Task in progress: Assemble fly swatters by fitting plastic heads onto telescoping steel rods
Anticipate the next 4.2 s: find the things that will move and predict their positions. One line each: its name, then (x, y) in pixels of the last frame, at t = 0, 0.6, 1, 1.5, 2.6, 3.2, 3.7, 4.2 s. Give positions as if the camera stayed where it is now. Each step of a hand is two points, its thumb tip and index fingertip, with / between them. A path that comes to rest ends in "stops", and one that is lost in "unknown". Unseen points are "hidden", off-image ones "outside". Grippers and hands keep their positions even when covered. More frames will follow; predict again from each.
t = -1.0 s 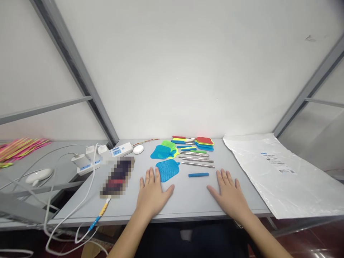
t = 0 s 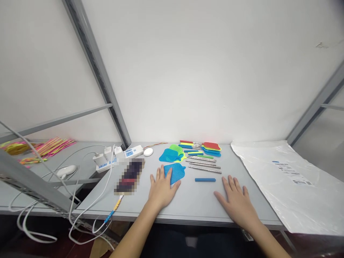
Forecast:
blue handle grip: (205, 180) (208, 181) (203, 174) (219, 161) (220, 161) (216, 165) stops
telescoping steel rod: (205, 170) (205, 170) (204, 168) (204, 165) (199, 157) (199, 161) stops
left hand: (178, 180)/(171, 168) (209, 184)/(204, 175) (204, 173)/(199, 172) (199, 163)/(201, 166) (191, 156)/(189, 160) (194, 159)/(191, 162) (197, 161)/(195, 162) (192, 160)/(191, 163)
right hand: (217, 191)/(224, 178) (220, 180)/(223, 180) (203, 165)/(201, 168) (212, 160)/(217, 166) (214, 159)/(212, 158) (211, 164)/(208, 163) stops

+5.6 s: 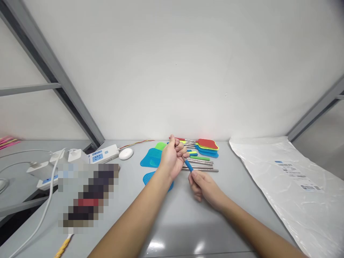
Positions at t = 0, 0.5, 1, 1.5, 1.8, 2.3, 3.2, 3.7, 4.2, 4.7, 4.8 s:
blue handle grip: (191, 168) (191, 174) (191, 174) (184, 174) (182, 176) (183, 173) (217, 157) (207, 176) (210, 176) stops
telescoping steel rod: (181, 154) (183, 161) (183, 162) (173, 160) (173, 162) (172, 160) (195, 166) (186, 174) (190, 175) stops
left hand: (172, 132)/(178, 144) (174, 141)/(180, 153) (175, 144)/(181, 155) (165, 146)/(166, 153) (168, 149)/(166, 155) (162, 147)/(164, 154) (185, 173)/(186, 175) (177, 174)/(178, 176) (181, 175)/(182, 178) (187, 195)/(190, 193) (190, 203)/(192, 197)
right hand: (192, 171)/(192, 184) (192, 175)/(195, 189) (191, 175)/(196, 188) (190, 185)/(181, 185) (188, 185)/(179, 188) (191, 180)/(182, 184) (218, 153)/(218, 157) (207, 177)/(211, 176) (210, 175)/(211, 176) (213, 182)/(214, 172) (213, 190)/(215, 176)

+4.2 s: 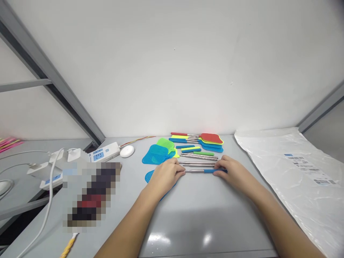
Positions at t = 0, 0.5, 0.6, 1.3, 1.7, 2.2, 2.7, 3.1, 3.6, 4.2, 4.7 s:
blue mesh swatter head: (153, 179) (153, 179) (153, 179) (153, 179) (153, 179) (153, 179) (161, 175) (155, 186) (159, 188) (165, 191) (165, 201)
blue handle grip: (214, 171) (214, 169) (216, 170) (216, 170) (216, 170) (216, 170) (216, 170) (216, 170) (217, 172) (227, 179) (224, 179)
telescoping steel rod: (193, 171) (194, 170) (194, 170) (194, 170) (194, 170) (194, 170) (194, 170) (194, 170) (194, 172) (201, 179) (199, 178)
left hand: (184, 172)/(185, 175) (192, 193)/(194, 190) (195, 201)/(197, 194) (207, 212)/(196, 184) unknown
right hand: (215, 171)/(216, 172) (218, 179)/(219, 167) (218, 186)/(220, 172) (214, 205)/(221, 180) unknown

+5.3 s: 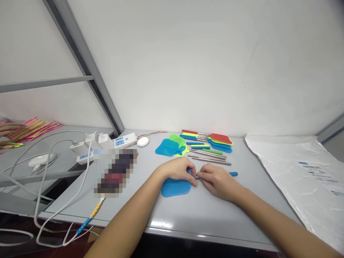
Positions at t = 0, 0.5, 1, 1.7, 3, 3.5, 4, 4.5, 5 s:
blue mesh swatter head: (176, 186) (178, 186) (178, 177) (177, 169) (177, 158) (179, 162) (180, 163) (179, 161) (189, 137)
blue handle grip: (227, 174) (230, 174) (229, 174) (223, 172) (223, 170) (223, 170) (223, 171) (223, 170) (223, 163)
telescoping steel rod: (204, 176) (206, 176) (204, 172) (201, 170) (202, 165) (204, 166) (204, 166) (203, 165) (210, 154)
left hand: (199, 187)/(194, 179) (203, 185)/(196, 178) (202, 176)/(196, 175) (200, 175)/(194, 172) (177, 133)/(177, 133) (184, 144)/(183, 147) (185, 145)/(183, 148) (185, 143)/(182, 147) (185, 150)/(185, 149)
right hand: (203, 180)/(196, 179) (202, 178)/(196, 178) (201, 176)/(199, 172) (206, 172)/(209, 173) (208, 167)/(209, 167) (209, 168)/(212, 169) (209, 169)/(213, 171) (208, 168)/(211, 170) (212, 157)/(217, 162)

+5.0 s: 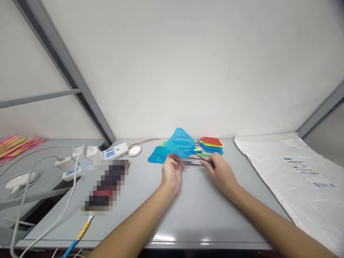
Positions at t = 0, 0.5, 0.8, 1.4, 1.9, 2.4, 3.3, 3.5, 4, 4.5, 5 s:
blue mesh swatter head: (180, 143) (164, 141) (166, 144) (166, 143) (163, 143) (161, 150) (160, 156) (158, 156) (159, 170) (160, 164) (159, 165)
blue handle grip: (215, 166) (200, 170) (200, 171) (200, 171) (198, 171) (202, 169) (205, 165) (203, 166) (205, 167) (209, 163) (209, 163)
telescoping steel rod: (202, 158) (186, 159) (186, 160) (186, 159) (183, 160) (183, 162) (186, 161) (185, 161) (187, 166) (191, 163) (192, 163)
left hand: (177, 157)/(176, 155) (175, 146)/(181, 148) (175, 148)/(181, 150) (177, 148)/(184, 152) (167, 144)/(170, 147) (146, 142)/(144, 141) (192, 164)/(193, 162) (192, 164)/(192, 165) (193, 167)/(195, 167) (184, 161)/(186, 161) (183, 162)/(185, 162)
right hand: (203, 161)/(209, 165) (196, 171)/(199, 174) (197, 171)/(199, 178) (196, 170)/(199, 176) (195, 173)/(194, 175) (199, 170)/(197, 170) (202, 166)/(200, 164) (201, 168)/(200, 165) (200, 169)/(199, 166) (204, 164)/(204, 164) (205, 164)/(204, 163)

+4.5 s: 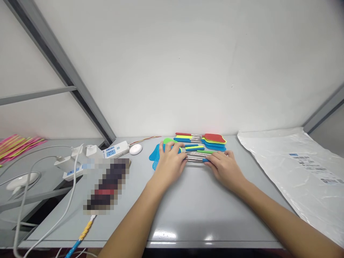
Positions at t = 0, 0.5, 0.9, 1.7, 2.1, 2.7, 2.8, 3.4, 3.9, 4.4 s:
blue mesh swatter head: (161, 163) (161, 164) (161, 164) (169, 163) (168, 163) (166, 165) (166, 165) (164, 166) (157, 158) (159, 159)
blue handle grip: (212, 161) (212, 161) (212, 161) (229, 167) (229, 168) (230, 172) (230, 171) (231, 173) (231, 171) (232, 169)
telescoping steel rod: (194, 161) (195, 161) (195, 161) (203, 168) (202, 170) (201, 169) (201, 169) (201, 168) (196, 164) (201, 163)
left hand: (186, 159)/(188, 159) (185, 160)/(187, 160) (186, 161)/(188, 162) (197, 168)/(196, 170) (194, 171)/(193, 174) (198, 170)/(197, 171) (198, 170)/(197, 172) (198, 168)/(197, 167) (190, 162)/(188, 164) (198, 165)/(194, 165)
right hand: (207, 161)/(207, 162) (208, 161)/(207, 161) (208, 161)/(207, 161) (201, 167)/(201, 168) (201, 170)/(205, 172) (202, 170)/(204, 172) (202, 170)/(204, 172) (202, 169)/(206, 172) (203, 165)/(205, 168) (205, 166)/(206, 168)

